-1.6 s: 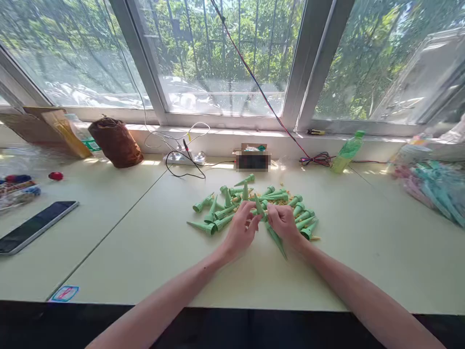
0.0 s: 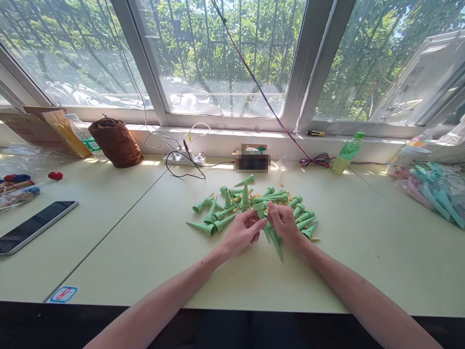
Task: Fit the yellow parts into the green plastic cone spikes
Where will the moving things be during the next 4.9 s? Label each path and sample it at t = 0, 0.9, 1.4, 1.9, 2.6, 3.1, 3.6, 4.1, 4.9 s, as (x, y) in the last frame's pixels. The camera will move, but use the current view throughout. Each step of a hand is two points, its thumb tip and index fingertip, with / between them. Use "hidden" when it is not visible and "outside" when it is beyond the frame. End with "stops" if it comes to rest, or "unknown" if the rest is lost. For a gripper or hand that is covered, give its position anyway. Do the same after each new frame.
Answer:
left hand: (268, 220)/(261, 227) (264, 219)/(259, 225) (257, 207)/(262, 230) (263, 213)/(264, 222) (265, 219)/(266, 213) (258, 209)/(262, 234) (261, 211)/(263, 224) (268, 223)/(264, 220) (254, 207)/(261, 231)

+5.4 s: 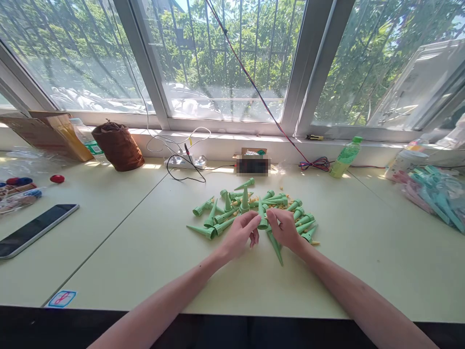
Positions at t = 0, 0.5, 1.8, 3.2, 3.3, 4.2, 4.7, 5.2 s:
left hand: (262, 216)/(266, 222) (266, 223)/(262, 221) (260, 215)/(267, 236) (266, 227)/(262, 219) (266, 226)/(263, 218) (251, 209)/(258, 229) (255, 212)/(263, 229) (263, 217)/(262, 221)

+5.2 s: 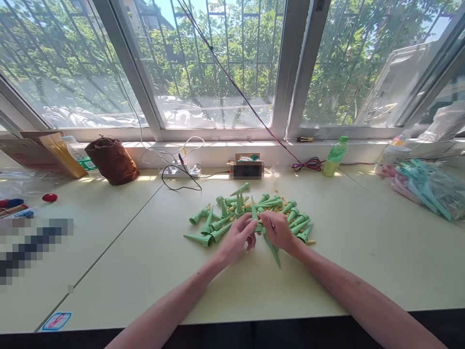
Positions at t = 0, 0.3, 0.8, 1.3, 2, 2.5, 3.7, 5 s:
green plastic cone spike with yellow part: (254, 213) (254, 213) (257, 219) (257, 227) (258, 227) (257, 218) (258, 219) (260, 226)
left hand: (259, 221)/(259, 225) (261, 225)/(263, 217) (258, 225)/(260, 215) (254, 217)/(264, 238) (261, 224)/(254, 237) (263, 227)/(258, 233) (260, 223)/(264, 224) (258, 219)/(258, 236)

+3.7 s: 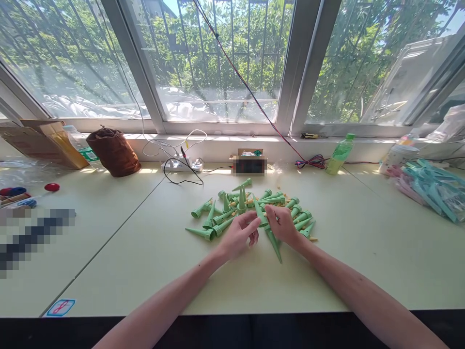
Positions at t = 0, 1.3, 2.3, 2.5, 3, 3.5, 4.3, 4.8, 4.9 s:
left hand: (262, 218)/(266, 219) (259, 214)/(260, 231) (264, 219)/(257, 228) (264, 221)/(259, 226) (264, 223)/(261, 223) (262, 219)/(256, 217) (258, 214)/(262, 227) (262, 221)/(267, 216) (263, 223)/(267, 215)

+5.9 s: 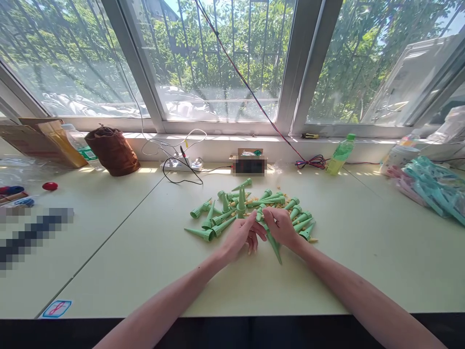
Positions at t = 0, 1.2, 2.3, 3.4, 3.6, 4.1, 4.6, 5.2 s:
left hand: (255, 212)/(266, 236) (264, 227)/(257, 226) (255, 211)/(260, 233) (262, 222)/(265, 217) (260, 222)/(265, 216) (254, 212)/(256, 232) (259, 216)/(260, 231) (264, 224)/(260, 224)

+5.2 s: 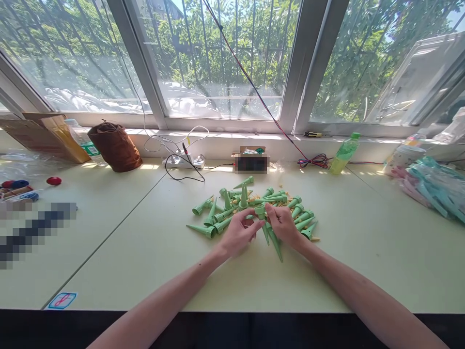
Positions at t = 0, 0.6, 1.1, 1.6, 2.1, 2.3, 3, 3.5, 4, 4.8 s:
green plastic cone spike with yellow part: (262, 217) (259, 215) (260, 218) (261, 213) (260, 209) (261, 213) (258, 211) (257, 208) (258, 209) (260, 208)
left hand: (266, 222)/(261, 222) (264, 221)/(262, 216) (258, 210)/(262, 229) (262, 216)/(266, 221) (264, 223)/(265, 217) (262, 222)/(264, 221) (261, 217)/(260, 225) (262, 215)/(263, 224) (262, 218)/(260, 229) (264, 221)/(260, 232)
right hand: (266, 206)/(277, 222) (265, 206)/(276, 224) (266, 210)/(270, 227) (266, 209)/(275, 223) (265, 207)/(277, 222) (265, 206)/(278, 222) (262, 209)/(273, 222) (263, 211)/(274, 224) (259, 219)/(271, 229) (252, 224)/(266, 232)

